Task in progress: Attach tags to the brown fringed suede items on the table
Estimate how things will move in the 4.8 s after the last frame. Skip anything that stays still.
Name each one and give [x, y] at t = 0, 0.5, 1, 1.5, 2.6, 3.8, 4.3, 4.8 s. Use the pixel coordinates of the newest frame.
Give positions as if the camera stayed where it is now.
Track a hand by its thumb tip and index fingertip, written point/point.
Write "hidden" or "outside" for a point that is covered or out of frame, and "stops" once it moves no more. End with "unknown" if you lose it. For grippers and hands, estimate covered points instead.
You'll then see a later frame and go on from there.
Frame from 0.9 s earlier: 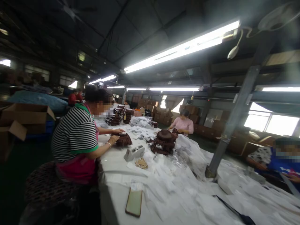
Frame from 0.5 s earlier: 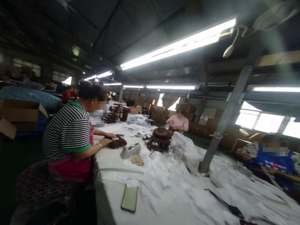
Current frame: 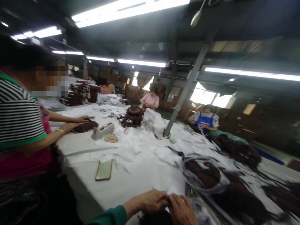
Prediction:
coiled strap in white wrap: hidden [163, 200] [155, 192] [154, 190] [157, 198] [151, 196] hidden hidden
left hand: [167, 203]/[167, 205] [164, 202]/[161, 205] [155, 187]/[155, 194] [153, 187]/[151, 196] [156, 197]/[155, 200] [152, 200]/[151, 197] unknown
right hand: [174, 204]/[166, 197] [171, 207]/[166, 196] [168, 224]/[163, 206] [158, 210]/[154, 192] [160, 203]/[161, 189] outside unknown

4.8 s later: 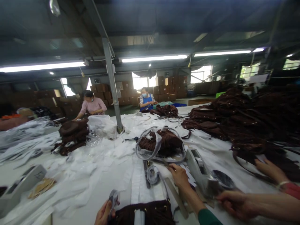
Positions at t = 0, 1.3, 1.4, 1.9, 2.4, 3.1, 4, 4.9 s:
coiled strap in white wrap: hidden [106, 192] [106, 191] [107, 193] [108, 196] [111, 195] [110, 198] [111, 199]
small brown cardboard strip: [166, 165] hidden hidden hidden hidden [104, 195] [107, 196] [109, 200]

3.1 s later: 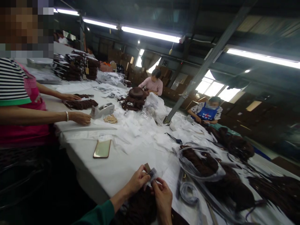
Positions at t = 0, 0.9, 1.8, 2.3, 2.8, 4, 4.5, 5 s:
coiled strap in white wrap: [153, 175] [153, 178] [155, 180] [159, 188] [161, 188] [156, 186] [159, 181] [159, 182]
small brown cardboard strip: [148, 169] [151, 173] [153, 179] [157, 182] [162, 185] [156, 187] [161, 179] [159, 181]
left hand: [151, 174]/[149, 171] [155, 180]/[154, 179] [157, 174]/[156, 178] [162, 180]/[159, 186] [161, 192]/[159, 190] [161, 181]/[160, 184] [158, 179]/[159, 180] [161, 184]/[157, 185]
right hand: [153, 178]/[154, 177] [159, 178]/[154, 177] [159, 183]/[156, 174] [162, 194]/[158, 185] [165, 191]/[165, 173] [164, 189]/[162, 178] [160, 187]/[163, 172] [162, 181]/[161, 172]

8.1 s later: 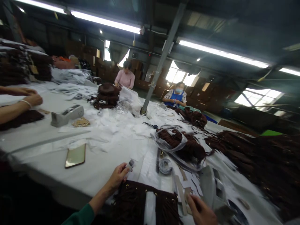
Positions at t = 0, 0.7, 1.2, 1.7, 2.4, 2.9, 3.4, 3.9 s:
coiled strap in white wrap: [130, 165] [131, 163] [131, 163] [131, 162] [130, 163] [129, 163] [126, 160] [126, 159]
small brown cardboard strip: [132, 163] [132, 161] [132, 161] [132, 160] [131, 161] [129, 160] [125, 158] [126, 157]
left hand: [131, 167]/[132, 168] [131, 165]/[131, 169] [130, 165]/[131, 169] [129, 161]/[130, 168] [128, 163]/[129, 168] [127, 162]/[129, 167] [125, 160]/[127, 163] [125, 160]/[127, 162]

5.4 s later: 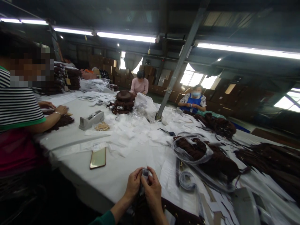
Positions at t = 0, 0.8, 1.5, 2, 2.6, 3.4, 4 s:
brown fringed suede bag: [166, 212] [166, 212] [166, 212] [166, 212] [166, 212] [166, 212] outside
coiled strap in white wrap: [145, 173] [148, 176] [149, 176] [145, 174] [139, 174] [141, 172] [147, 184]
coiled strap in white wrap: [187, 181] [187, 181] [187, 181] [187, 181] [187, 181] [187, 181] [170, 197]
left hand: [143, 170]/[146, 170] [145, 172]/[148, 171] [146, 172]/[149, 172] [143, 169]/[146, 169] [139, 165]/[140, 171] [147, 173]/[140, 161] [160, 213]/[160, 192]
right hand: [142, 175]/[148, 167] [146, 176]/[148, 171] [148, 175]/[149, 170] [156, 174]/[154, 170] [139, 185]/[136, 176] [197, 184]/[200, 184] [176, 198]/[173, 193]

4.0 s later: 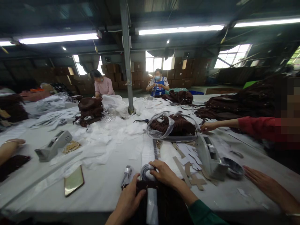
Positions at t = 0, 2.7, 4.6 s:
brown fringed suede bag: [154, 203] [38, 133] [38, 133]
brown fringed suede bag: [171, 126] [165, 125] [143, 170]
right hand: [152, 170]/[149, 168] [178, 122]/[178, 118] [162, 149]/[167, 160]

